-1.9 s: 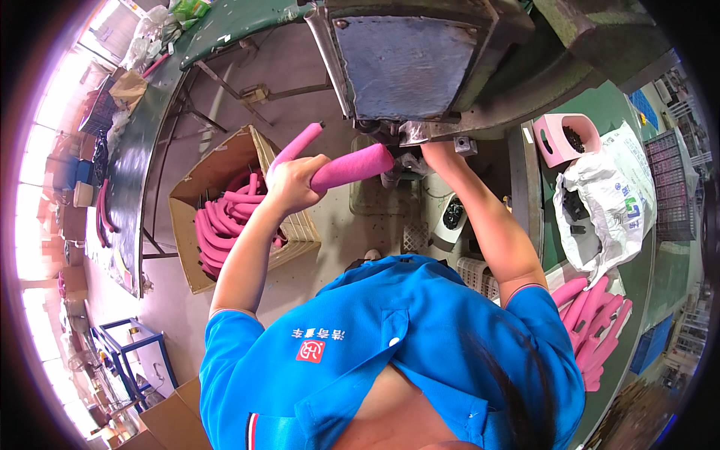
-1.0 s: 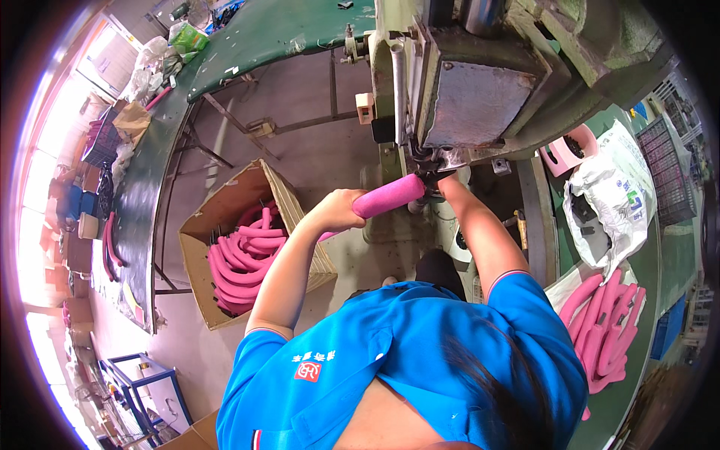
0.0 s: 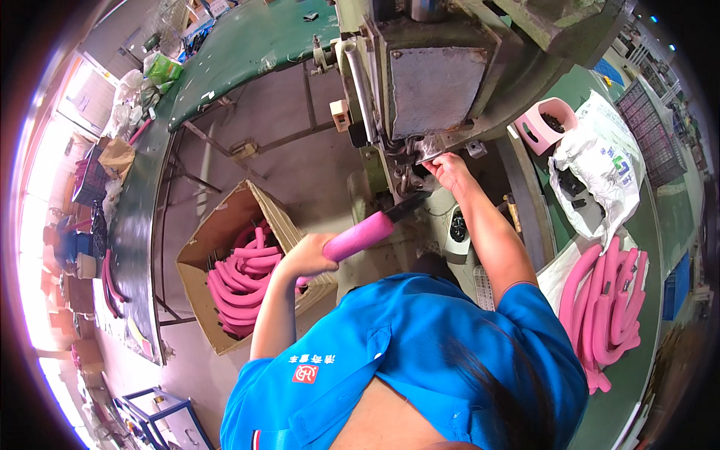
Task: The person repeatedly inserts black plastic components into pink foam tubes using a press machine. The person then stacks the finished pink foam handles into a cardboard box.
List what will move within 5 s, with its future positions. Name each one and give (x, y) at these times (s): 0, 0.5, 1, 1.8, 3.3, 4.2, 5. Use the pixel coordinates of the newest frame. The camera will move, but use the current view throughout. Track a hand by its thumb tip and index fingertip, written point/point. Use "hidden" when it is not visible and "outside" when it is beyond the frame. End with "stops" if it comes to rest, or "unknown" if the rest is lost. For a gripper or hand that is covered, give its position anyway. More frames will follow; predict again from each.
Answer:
curved pink foam handle: (343, 244) (348, 268) (348, 270) (383, 314) (540, 237) (446, 261) (414, 274)
black plastic end piece: (409, 205) (399, 219) (397, 212) hidden hidden hidden hidden
left hand: (336, 266)/(343, 247) (343, 290)/(347, 274) (346, 292)/(345, 275) (387, 330)/(386, 317) (501, 262)/(497, 222) (444, 280)/(440, 256) (410, 295)/(413, 264)
right hand: (430, 157)/(431, 150) (422, 150)/(422, 144) (407, 166)/(409, 169) (428, 288)/(428, 292) (499, 282)/(507, 279) (555, 202)/(555, 197) (496, 246)/(494, 216)

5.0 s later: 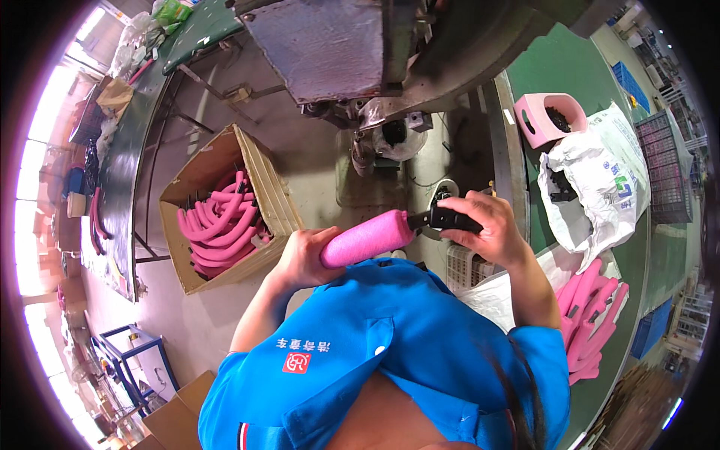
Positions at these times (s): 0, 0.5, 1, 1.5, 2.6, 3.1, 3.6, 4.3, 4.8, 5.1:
curved pink foam handle: (351, 245) (326, 221) (311, 169) (319, 172) (317, 168) (290, 220) (294, 233) (303, 236) (333, 269) (351, 269)
black plastic end piece: (454, 219) (401, 197) (373, 135) (397, 144) (398, 137) (350, 183) (353, 192) (361, 189) (405, 264) (430, 236)
left hand: (344, 266)/(352, 235) (320, 235)/(319, 217) (306, 190)/(305, 173) (314, 192)/(315, 180) (310, 194)/(313, 176) (284, 241)/(287, 221) (291, 255)/(291, 239) (300, 260)/(298, 244) (334, 277)/(331, 259) (350, 272)/(351, 256)
right hand: (441, 236)/(443, 202) (392, 210)/(391, 186) (374, 107)/(378, 94) (388, 105)/(390, 105) (419, 111)/(415, 105) (401, 122)/(410, 114) (403, 106)/(404, 101) (367, 128)/(366, 122) (425, 239)/(381, 251) (413, 248)/(399, 274)

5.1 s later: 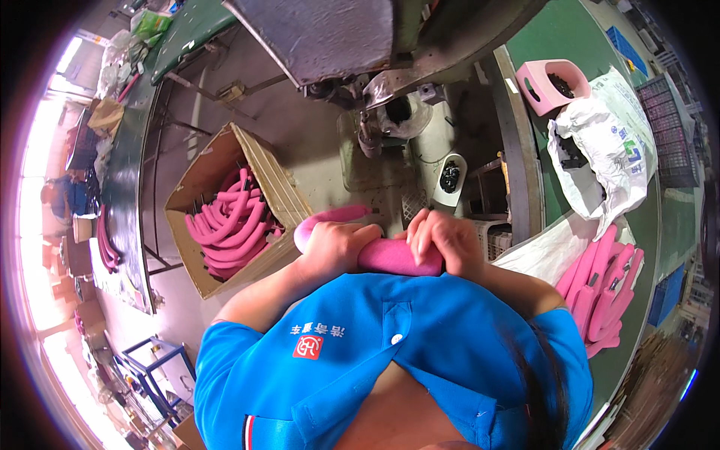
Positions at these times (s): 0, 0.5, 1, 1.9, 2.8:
curved pink foam handle: (371, 254) (430, 225) (475, 215) (474, 219) (464, 216)
black plastic end piece: (451, 212) (483, 166) (506, 130) (495, 155) (481, 173)
left hand: (370, 258)/(370, 240) (320, 192)/(325, 182) (503, 231)/(510, 155) (488, 237)/(484, 179) (472, 248)/(471, 198)
right hand: (435, 226)/(423, 255) (500, 221)/(478, 182) (427, 258)/(433, 235) (479, 226)/(500, 189) (453, 227)/(485, 205)

